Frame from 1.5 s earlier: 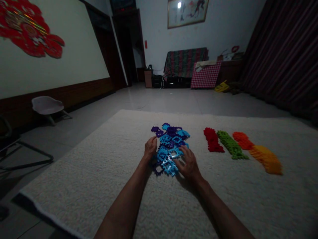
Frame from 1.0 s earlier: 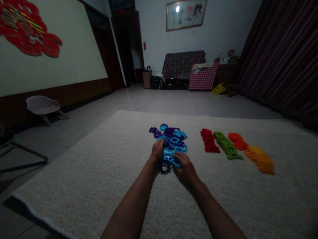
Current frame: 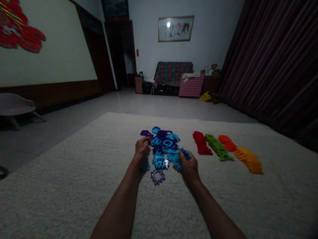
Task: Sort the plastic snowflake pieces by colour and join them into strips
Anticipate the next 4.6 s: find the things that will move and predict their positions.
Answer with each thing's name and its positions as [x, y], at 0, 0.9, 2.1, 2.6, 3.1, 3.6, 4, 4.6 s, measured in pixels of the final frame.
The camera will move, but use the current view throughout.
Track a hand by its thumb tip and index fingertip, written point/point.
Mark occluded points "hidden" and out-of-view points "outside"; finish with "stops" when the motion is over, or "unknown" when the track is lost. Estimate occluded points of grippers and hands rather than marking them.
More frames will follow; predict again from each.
light blue snowflake frame piece: hidden hidden hidden hidden hidden hidden [170, 144] [181, 141]
left hand: [149, 142]/[150, 139] [143, 142]/[143, 140] [150, 143]/[151, 139] unknown
right hand: [179, 151]/[180, 153] [166, 157]/[162, 150] [177, 148]/[179, 144] [176, 149]/[177, 145] [177, 149]/[177, 146] [177, 149]/[176, 146] [172, 145]/[172, 141] [184, 141]/[183, 138]

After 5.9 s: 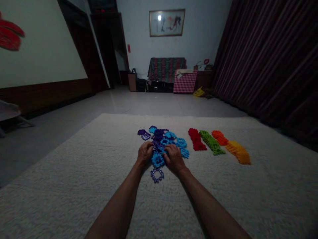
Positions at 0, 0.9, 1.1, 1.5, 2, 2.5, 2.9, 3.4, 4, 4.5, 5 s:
light blue snowflake pieces: [158, 160] [158, 160] [158, 160] [154, 159] [159, 155] [182, 144] [182, 144] hidden hidden hidden hidden
left hand: [152, 147]/[153, 146] [151, 145]/[152, 143] [150, 144]/[152, 142] [149, 144]/[150, 140] [149, 144]/[150, 141] [149, 145]/[151, 141] [150, 145]/[152, 140] [157, 152]/[161, 147] [157, 150]/[156, 149] [154, 147]/[155, 146] [154, 129]/[152, 127]
right hand: [165, 153]/[164, 151] [179, 145]/[180, 140] [163, 155]/[161, 150] [155, 163]/[154, 154] [159, 154]/[158, 150] [183, 141]/[183, 139] [180, 144]/[178, 140] [165, 154]/[159, 152] [165, 154]/[162, 148] [166, 153]/[163, 151] [168, 150]/[165, 151]

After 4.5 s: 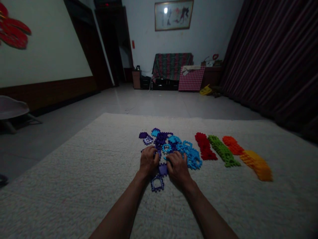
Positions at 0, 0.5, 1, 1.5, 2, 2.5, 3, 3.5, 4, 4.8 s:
left hand: [156, 153]/[157, 152] [156, 132]/[154, 130] [152, 131]/[152, 128] [166, 130]/[166, 128] [165, 137]/[169, 134] [160, 136]/[164, 133] [178, 143]/[178, 134] [176, 145]/[179, 142] [169, 145]/[172, 145] [169, 138]/[172, 138]
right hand: [169, 161]/[165, 159] [171, 159]/[168, 160] [171, 158]/[169, 161] [174, 156]/[171, 152] [175, 156]/[171, 153] [175, 157]/[171, 155] [177, 156]/[172, 153] [180, 154]/[185, 148] [175, 156]/[175, 150] [182, 152]/[181, 146]

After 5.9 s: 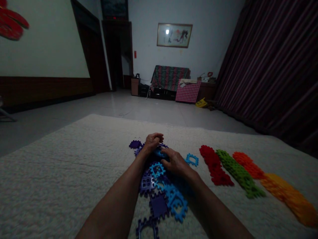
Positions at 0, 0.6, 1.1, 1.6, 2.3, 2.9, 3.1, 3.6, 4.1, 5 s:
light blue solid snowflake piece: [160, 153] [173, 149] [181, 146] [179, 146] [183, 145] [186, 147] stops
left hand: [158, 139]/[163, 136] [159, 139]/[162, 136] [160, 140]/[164, 138] [160, 140]/[164, 137] [160, 140]/[164, 138] [163, 137]/[167, 134] [162, 149]/[167, 146] [176, 235]/[174, 186] [156, 198]/[158, 180] [188, 206]/[191, 205]

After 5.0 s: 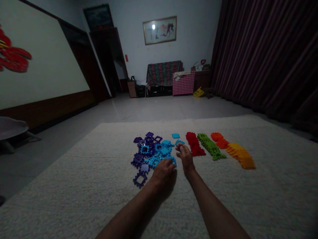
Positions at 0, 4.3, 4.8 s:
left hand: [172, 169]/[175, 169] [170, 160]/[172, 154] [170, 160]/[172, 155]
right hand: [180, 147]/[177, 145] [170, 150]/[165, 148] [171, 149]/[166, 144]

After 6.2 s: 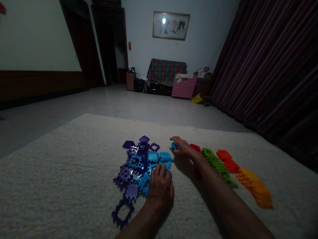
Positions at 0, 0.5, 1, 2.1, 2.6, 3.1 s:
light blue snowflake piece: [165, 157] hidden hidden [176, 145] stops
light blue snowflake piece: hidden hidden [166, 161] [166, 161] [162, 160] [157, 159]
left hand: [168, 182]/[171, 174] [167, 181]/[171, 175] [167, 181]/[172, 176] [167, 183]/[171, 173] [167, 181]/[170, 171] [150, 160]/[156, 155]

